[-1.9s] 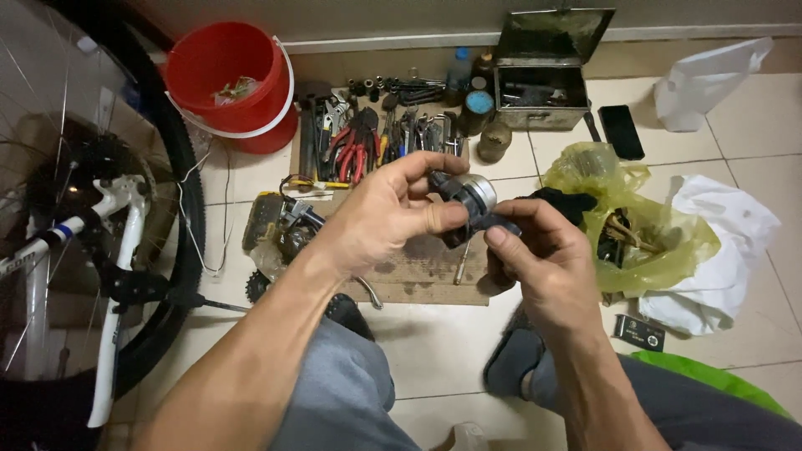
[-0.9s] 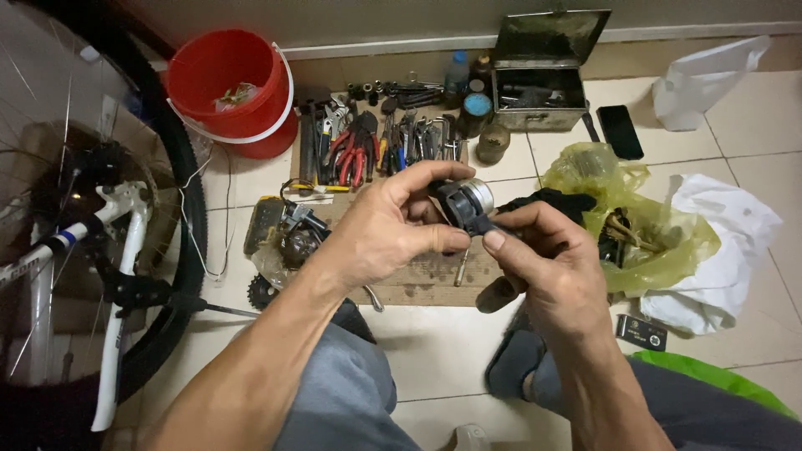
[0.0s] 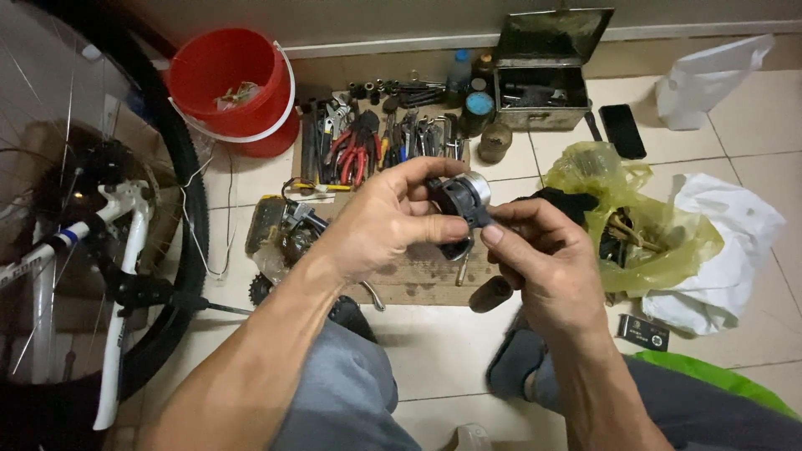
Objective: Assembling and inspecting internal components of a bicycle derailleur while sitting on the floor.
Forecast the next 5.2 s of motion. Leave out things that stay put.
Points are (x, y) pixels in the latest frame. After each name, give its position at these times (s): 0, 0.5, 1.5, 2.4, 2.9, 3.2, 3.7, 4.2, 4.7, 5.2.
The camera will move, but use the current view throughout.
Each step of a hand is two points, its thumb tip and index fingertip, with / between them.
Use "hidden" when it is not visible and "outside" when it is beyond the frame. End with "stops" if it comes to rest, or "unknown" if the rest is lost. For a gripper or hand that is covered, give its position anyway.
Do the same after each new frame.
black and silver gear shifter: (462, 205) (467, 199) (474, 202) (478, 191) (474, 206) (472, 214) (474, 209) (458, 220) (460, 215) (464, 232)
wooden-handled screwdriver: (491, 294) (493, 295) (476, 307) (480, 294) (479, 310) (488, 327) (493, 309) (495, 304) (480, 315) (498, 303)
left hand: (470, 237)/(467, 169) (476, 245)/(463, 160) (486, 252)/(470, 160) (475, 213)/(478, 159) (474, 220)/(479, 169) (470, 231)/(481, 181) (466, 207)/(474, 170) (440, 163)/(468, 196) (432, 169)/(467, 188) (445, 163)/(455, 199)
right hand: (486, 236)/(492, 219) (488, 233)/(495, 212) (499, 231)/(494, 222) (499, 226)/(497, 224) (491, 242)/(488, 245) (498, 236)/(498, 222) (495, 236)/(491, 209) (526, 206)/(506, 223) (534, 201)/(504, 223) (454, 268)/(472, 204)

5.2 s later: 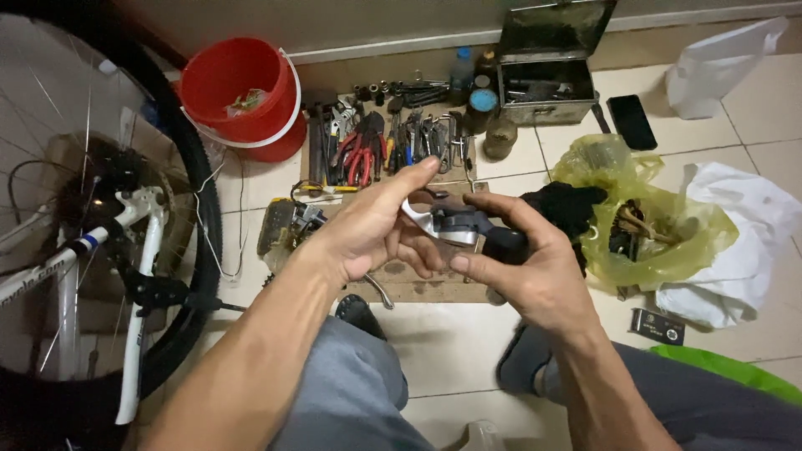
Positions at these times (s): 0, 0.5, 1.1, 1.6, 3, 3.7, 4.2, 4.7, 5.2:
black and silver gear shifter: (461, 227) (468, 223) (468, 225) (468, 225) (461, 227) (468, 222) (464, 221) (467, 216) (480, 218)
wooden-handled screwdriver: (496, 296) hidden hidden (477, 292) (469, 310) (466, 313) (471, 307) (487, 289) (493, 271)
left hand: (439, 159)/(453, 195) (433, 165)/(450, 198) (437, 187)/(443, 181) (441, 181)/(426, 192) (439, 172)/(415, 200) (437, 186)/(429, 188) (439, 203)/(438, 176) (440, 209)/(433, 164) (450, 211)/(450, 171)
right hand: (452, 262)/(469, 199) (465, 248)/(481, 208) (469, 253)/(481, 215) (465, 244)/(471, 219) (489, 228)/(467, 208) (495, 221)/(471, 205) (493, 232)/(476, 209) (467, 239)/(474, 203) (501, 216)/(497, 206)

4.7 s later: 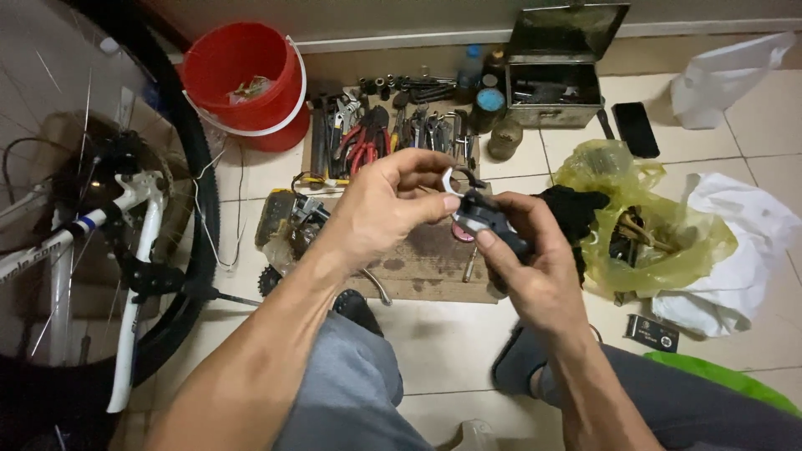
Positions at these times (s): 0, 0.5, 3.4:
wooden-handled screwdriver: (497, 288) (504, 271) hidden
left hand: (455, 206)/(449, 160) (465, 208)/(466, 168) (289, 192)/(297, 193)
right hand: (480, 237)/(488, 201) (516, 216)/(512, 205) unknown

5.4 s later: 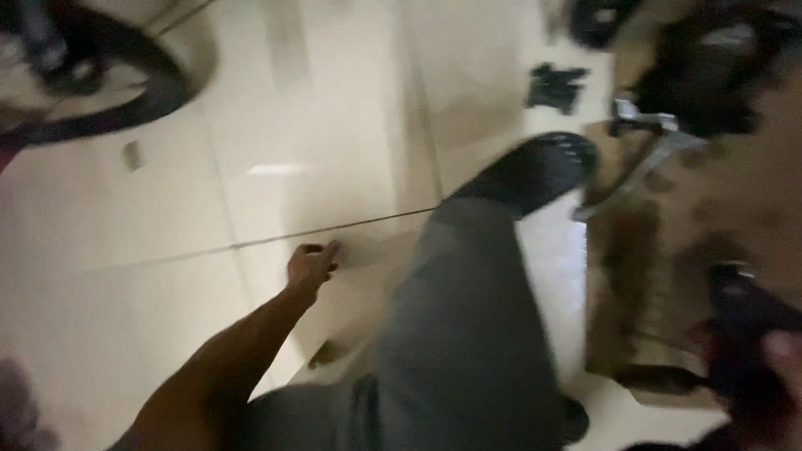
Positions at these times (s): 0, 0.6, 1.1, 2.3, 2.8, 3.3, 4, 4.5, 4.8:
wooden-handled screwdriver: hidden (715, 447) outside (649, 423) (651, 412) (660, 413) (649, 410) (659, 423) (668, 433)
small metal screw: hidden hidden hidden outside outside outside outside outside (780, 385)
left hand: (324, 248)/(320, 251) (372, 219)/(361, 240) outside outside outside outside (798, 418)/(801, 396) (785, 406)/outside (775, 398)/(794, 387)

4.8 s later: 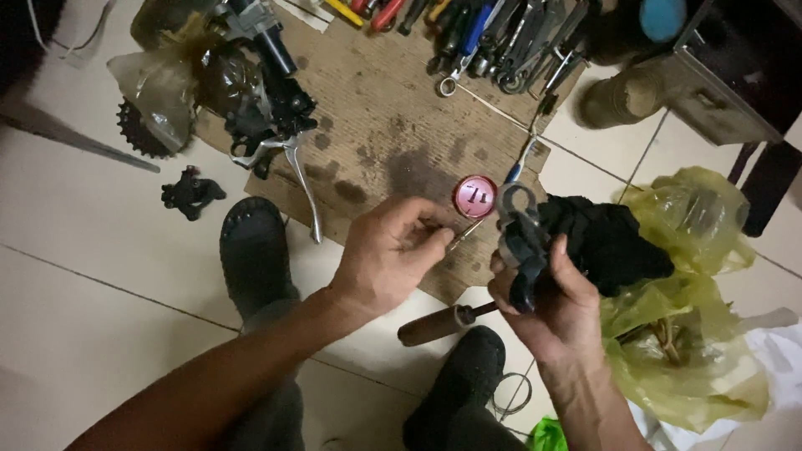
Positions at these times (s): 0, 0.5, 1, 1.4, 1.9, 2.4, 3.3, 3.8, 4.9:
black and silver gear shifter: (524, 243) (570, 251) (570, 262) (559, 260) (524, 260) (494, 246) (489, 234) (488, 239) (492, 252)
wooden-handled screwdriver: (435, 326) (473, 330) (481, 334) (478, 334) (450, 343) (474, 320) (481, 312) (490, 307) hidden
small metal screw: (457, 216) (469, 199) (482, 197) (494, 196) stops
left hand: (446, 237)/(445, 220) (472, 204)/(469, 199) (481, 196)/(484, 190) (480, 194)/(478, 191) (531, 247)/(525, 223) (482, 223)/(488, 217) (481, 204)/(489, 208) (509, 210)/(490, 217) (499, 246)/(493, 243)
right hand: (567, 234)/(508, 234) (605, 256)/(557, 260) (603, 262)/(557, 264) (591, 262)/(548, 266) (554, 250)/(507, 264) (548, 275)/(496, 220) (511, 275)/(499, 238) (506, 266)/(491, 247) (480, 281)/(494, 247)

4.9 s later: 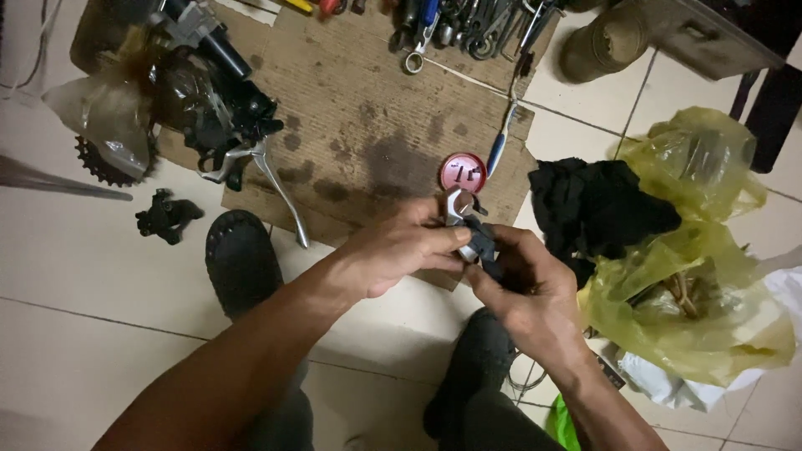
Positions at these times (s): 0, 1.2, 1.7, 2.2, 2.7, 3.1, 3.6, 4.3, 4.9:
black and silver gear shifter: (474, 238) (493, 243) (493, 246) (489, 243) stops
wooden-handled screwdriver: hidden hidden (507, 282) (503, 287) (527, 259) (539, 271) (542, 274) (545, 275) (549, 281)
left hand: (478, 232)/(475, 228) (500, 237)/(488, 220) (501, 245)/(495, 228) (498, 240)/(496, 222) (477, 253)/(496, 205) (476, 256)/(497, 193) (479, 253)/(500, 193) (487, 253)/(504, 201) (456, 209)/(481, 201)
right hand: (466, 270)/(476, 232) (491, 243)/(491, 203) (486, 254)/(488, 213) (484, 251)/(491, 222) (477, 267)/(515, 196) (475, 268)/(509, 212) (476, 263)/(521, 213) (476, 262)/(525, 217) (481, 257)/(528, 218)

